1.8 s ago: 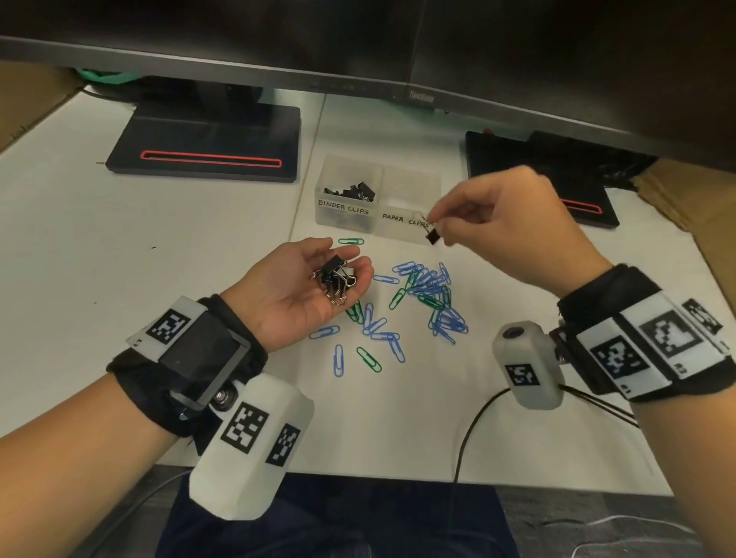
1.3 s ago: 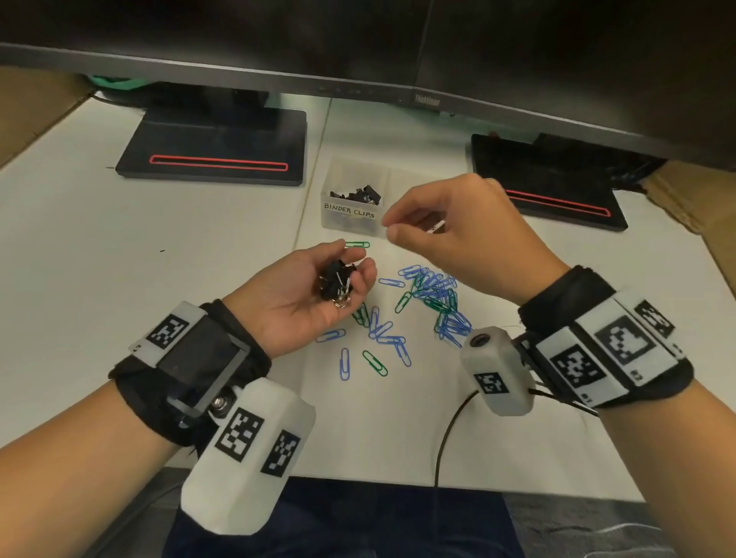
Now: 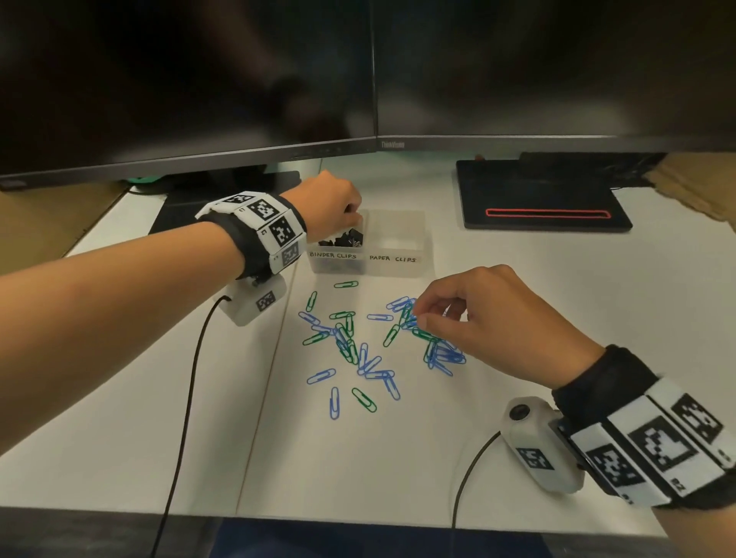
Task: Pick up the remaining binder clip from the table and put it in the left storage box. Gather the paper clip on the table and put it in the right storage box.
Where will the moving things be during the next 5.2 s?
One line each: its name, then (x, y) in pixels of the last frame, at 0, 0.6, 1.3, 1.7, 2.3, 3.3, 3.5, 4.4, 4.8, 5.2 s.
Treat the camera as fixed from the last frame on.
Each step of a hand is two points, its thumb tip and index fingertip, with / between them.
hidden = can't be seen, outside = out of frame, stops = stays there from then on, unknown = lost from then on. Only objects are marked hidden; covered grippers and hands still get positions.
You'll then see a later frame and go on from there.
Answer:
large bunch of blue and green paper clips: (385, 337) (385, 337) (361, 353) (356, 356) (358, 365) (355, 364) (357, 353) (351, 360) (353, 357) (346, 355)
left hand: (360, 214)/(342, 221) (361, 240)/(362, 228) (319, 381)/(312, 288) (339, 421)/(337, 308) (358, 402)/(349, 357) (351, 420)/(354, 336) (363, 386)/(361, 326) (341, 400)/(346, 341) (345, 395)/(341, 339) (329, 342)/(333, 312)
right hand: (420, 313)/(411, 319) (432, 316)/(425, 320) (390, 347)/(364, 314) (373, 321)/(349, 315) (386, 363)/(357, 326) (417, 329)/(408, 327) (388, 334)/(368, 323) (365, 399)/(356, 341) (375, 381)/(374, 334) (347, 395)/(326, 304)

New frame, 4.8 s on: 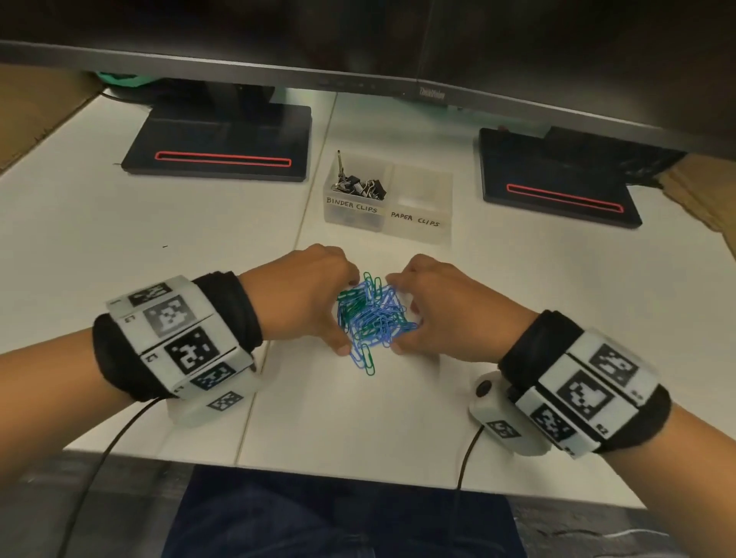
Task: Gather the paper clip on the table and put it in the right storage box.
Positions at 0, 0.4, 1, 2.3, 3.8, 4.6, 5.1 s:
large bunch of blue and green paper clips: (371, 316) (370, 313) (368, 307) (403, 201) (413, 203) stops
medium bunch of blue and green paper clips: hidden hidden hidden (366, 309) (375, 332) (382, 308) (379, 249)
left hand: (357, 354)/(353, 297) (346, 298)/(350, 268) (301, 240)/(335, 244) (350, 327)/(346, 285) (375, 361)/(367, 313) (377, 321)/(379, 306) (382, 271)/(381, 261)
right hand: (388, 344)/(387, 296) (362, 355)/(344, 257) (368, 307)/(359, 298) (419, 203)/(405, 183) (380, 360)/(362, 310) (386, 311)/(373, 300) (420, 296)/(413, 291)

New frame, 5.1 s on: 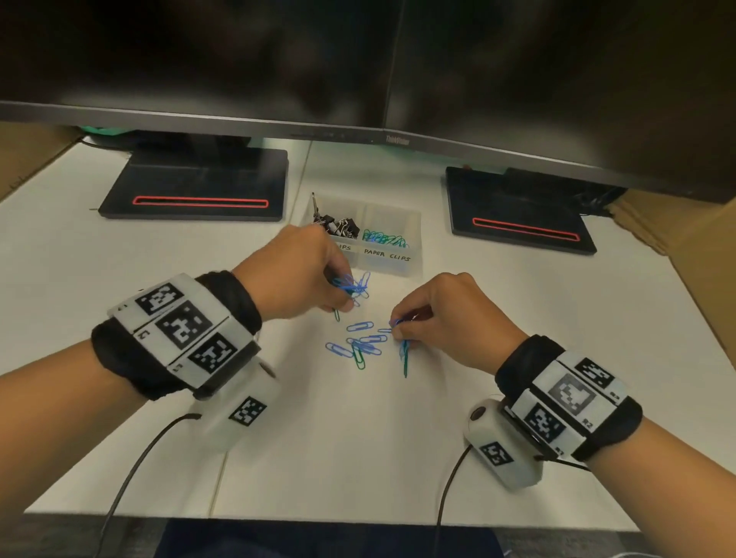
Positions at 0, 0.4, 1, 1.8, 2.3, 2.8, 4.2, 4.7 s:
medium bunch of blue and green paper clips: (352, 286) (400, 223) hidden hidden hidden hidden hidden hidden
small bunch of blue and green paper clips: (361, 345) (361, 345) (361, 345) (361, 345) (368, 347) (368, 341) (358, 271) hidden
blue paper clip: (388, 330) (403, 318) (399, 219) hidden hidden hidden hidden hidden
green paper clip: hidden hidden hidden hidden hidden hidden (413, 271) (419, 205)
left hand: (356, 307)/(354, 297) (391, 233)/(391, 215) (383, 240)/(381, 223) (334, 344)/(351, 324) (359, 352)/(358, 328) (364, 353)/(366, 344) (358, 283)/(361, 278) (381, 227)/(394, 212)
right hand: (394, 329)/(387, 324) (401, 325)/(393, 320) (397, 216)/(397, 216) (414, 373)/(391, 327) (374, 348)/(369, 307) (365, 343)/(359, 333) (408, 291)/(418, 286) (415, 223)/(424, 220)

